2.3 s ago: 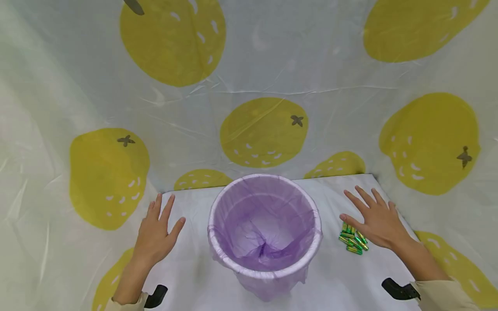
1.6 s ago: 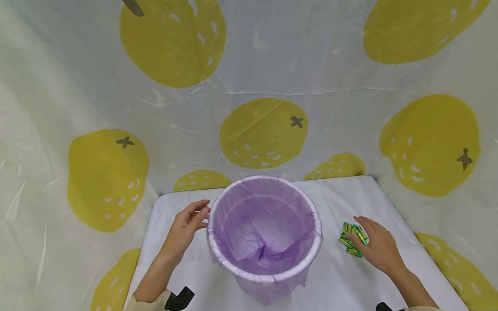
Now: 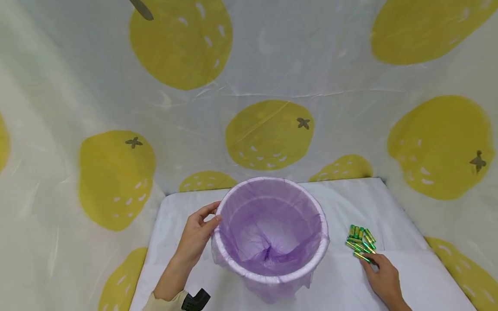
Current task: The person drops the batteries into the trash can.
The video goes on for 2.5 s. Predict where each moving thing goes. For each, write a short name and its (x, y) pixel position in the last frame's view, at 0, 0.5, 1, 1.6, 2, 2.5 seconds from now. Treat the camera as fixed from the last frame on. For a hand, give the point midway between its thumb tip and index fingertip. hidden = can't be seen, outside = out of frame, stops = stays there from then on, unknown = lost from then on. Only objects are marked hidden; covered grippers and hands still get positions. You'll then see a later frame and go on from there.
green and gold battery: (362, 257) (368, 244) (358, 229) (345, 209) (328, 194) (299, 183)
right hand: (371, 261) (373, 246) (365, 232) (352, 213) (336, 198) (306, 186)

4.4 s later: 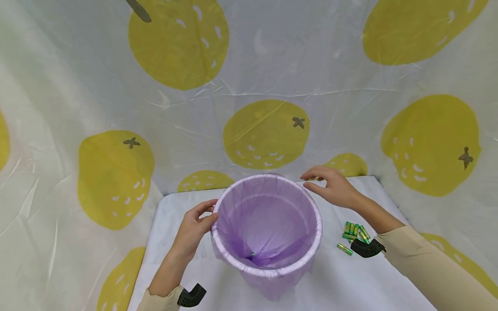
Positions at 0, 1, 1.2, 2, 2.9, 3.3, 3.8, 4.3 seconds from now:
green and gold battery: (344, 249) (344, 249) (344, 249) (344, 247) (344, 243) (344, 231) (340, 210) (331, 195)
right hand: (309, 184) (338, 205) (342, 211) (348, 243) (347, 244) (346, 232) (343, 213) (335, 198)

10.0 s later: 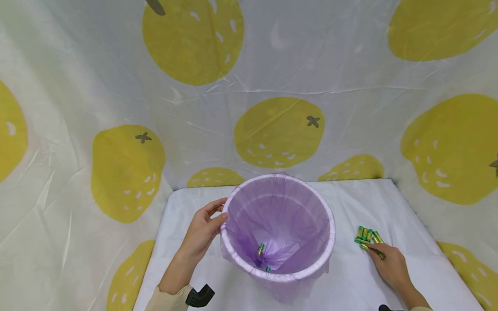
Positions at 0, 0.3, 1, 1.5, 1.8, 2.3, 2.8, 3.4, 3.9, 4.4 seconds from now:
green and gold battery: (369, 249) (370, 245) (362, 231) (357, 218) (355, 211) (353, 205) (349, 196) (327, 181) (295, 181) (271, 236)
right hand: (376, 251) (373, 245) (366, 233) (362, 220) (359, 214) (358, 207) (354, 197) (332, 183) (300, 184) (296, 177)

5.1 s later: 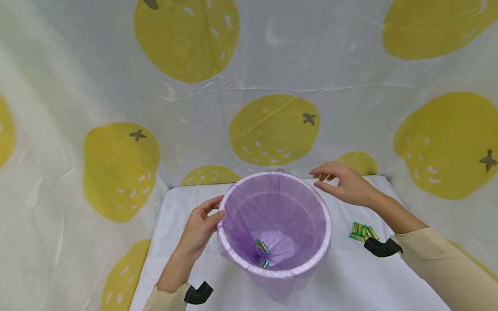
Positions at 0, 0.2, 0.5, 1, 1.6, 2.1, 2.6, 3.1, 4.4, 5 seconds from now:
green and gold battery: hidden hidden (372, 247) (372, 247) (372, 247) (372, 247) (372, 245) (373, 246) (373, 230) (361, 207)
right hand: (318, 181) (326, 184) (338, 187) (356, 197) (368, 215) (372, 229) (381, 246) (381, 250) (378, 230) (365, 209)

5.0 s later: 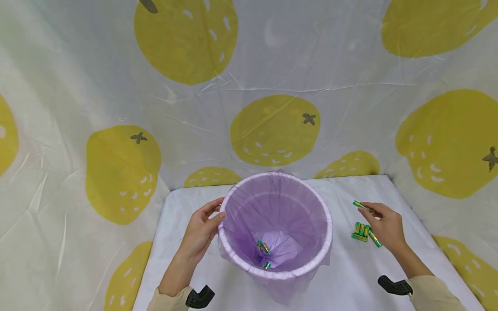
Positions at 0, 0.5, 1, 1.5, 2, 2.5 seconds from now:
green and gold battery: (362, 206) (350, 193) (324, 178) (293, 178) (271, 242) (271, 242)
right hand: (367, 209) (356, 196) (330, 182) (298, 180) (292, 174) (312, 177)

